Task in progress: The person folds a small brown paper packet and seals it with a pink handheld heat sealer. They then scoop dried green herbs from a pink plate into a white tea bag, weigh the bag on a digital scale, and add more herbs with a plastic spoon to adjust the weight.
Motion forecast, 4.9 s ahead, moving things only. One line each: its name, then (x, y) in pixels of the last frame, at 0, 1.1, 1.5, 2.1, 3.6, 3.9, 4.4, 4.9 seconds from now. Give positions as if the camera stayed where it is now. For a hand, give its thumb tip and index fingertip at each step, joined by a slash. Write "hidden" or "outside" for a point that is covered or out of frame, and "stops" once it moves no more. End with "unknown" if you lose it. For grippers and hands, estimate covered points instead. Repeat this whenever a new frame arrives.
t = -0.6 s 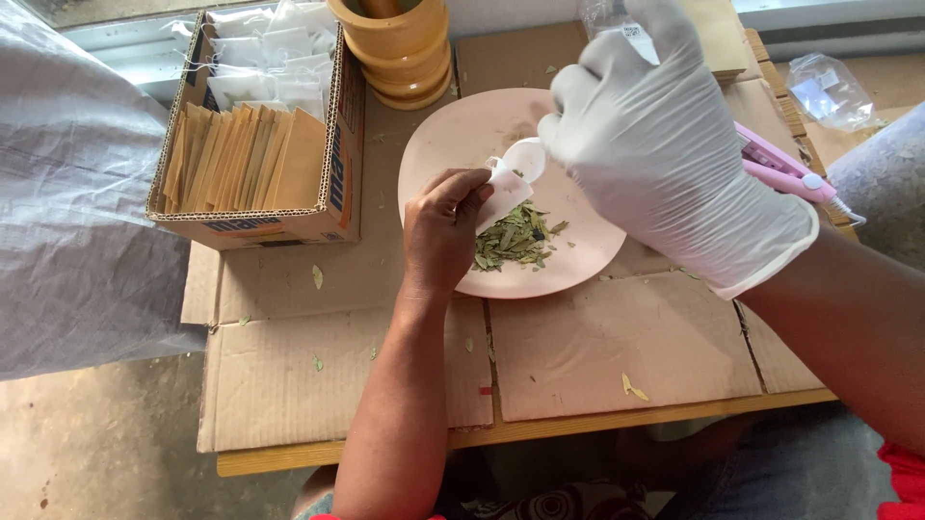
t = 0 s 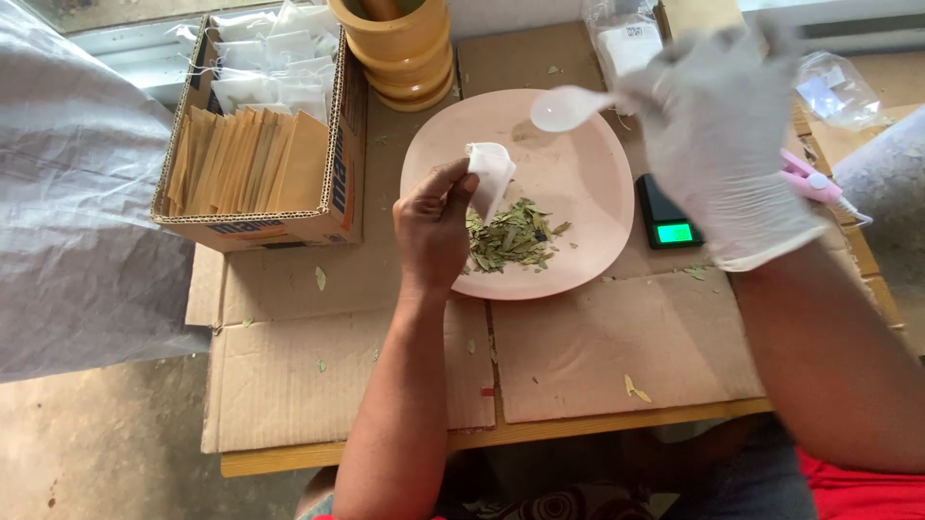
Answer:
white tea bag: (490, 179) (514, 176) (586, 164) (687, 169) (682, 182) stops
white plastic spoon: (596, 103) (589, 162) (586, 186) stops
left hand: (472, 179)/(469, 164) (490, 185)/(488, 162) (529, 200)/(525, 180) (516, 193)/(513, 182) (521, 196)/(519, 186) stops
right hand: (612, 90)/(627, 92) (538, 163)/(536, 163) (622, 147)/(620, 136) (722, 155)/(715, 154) (701, 138)/(706, 154) stops

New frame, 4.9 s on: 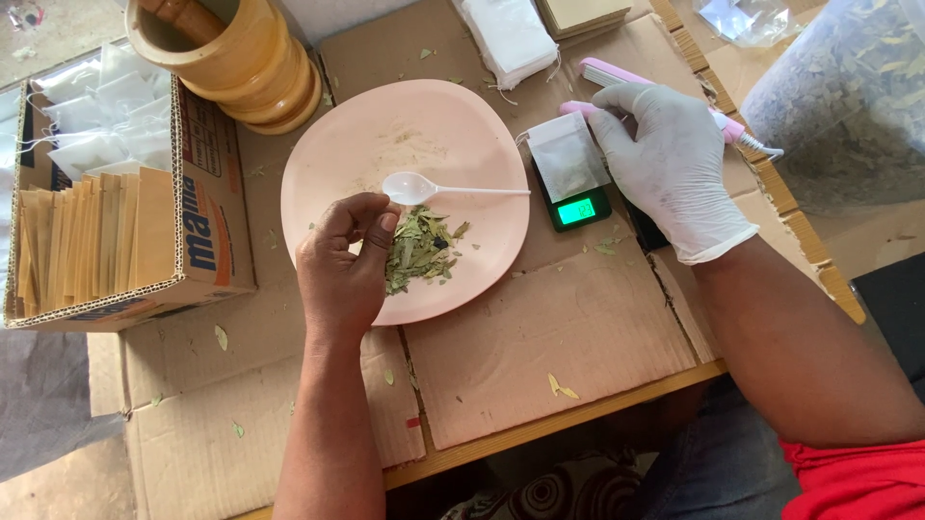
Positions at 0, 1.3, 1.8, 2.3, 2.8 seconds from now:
white tea bag: (567, 156) (567, 156) (564, 156) (567, 154) (466, 184)
left hand: (390, 215)/(386, 202) (390, 214)/(386, 204) (390, 215)/(387, 204) (390, 215)/(386, 204) (448, 232)/(423, 184)
right hand: (569, 104)/(588, 121) (585, 110)/(586, 122) (585, 128)/(567, 103) (586, 124)/(571, 100) (495, 181)/(496, 129)

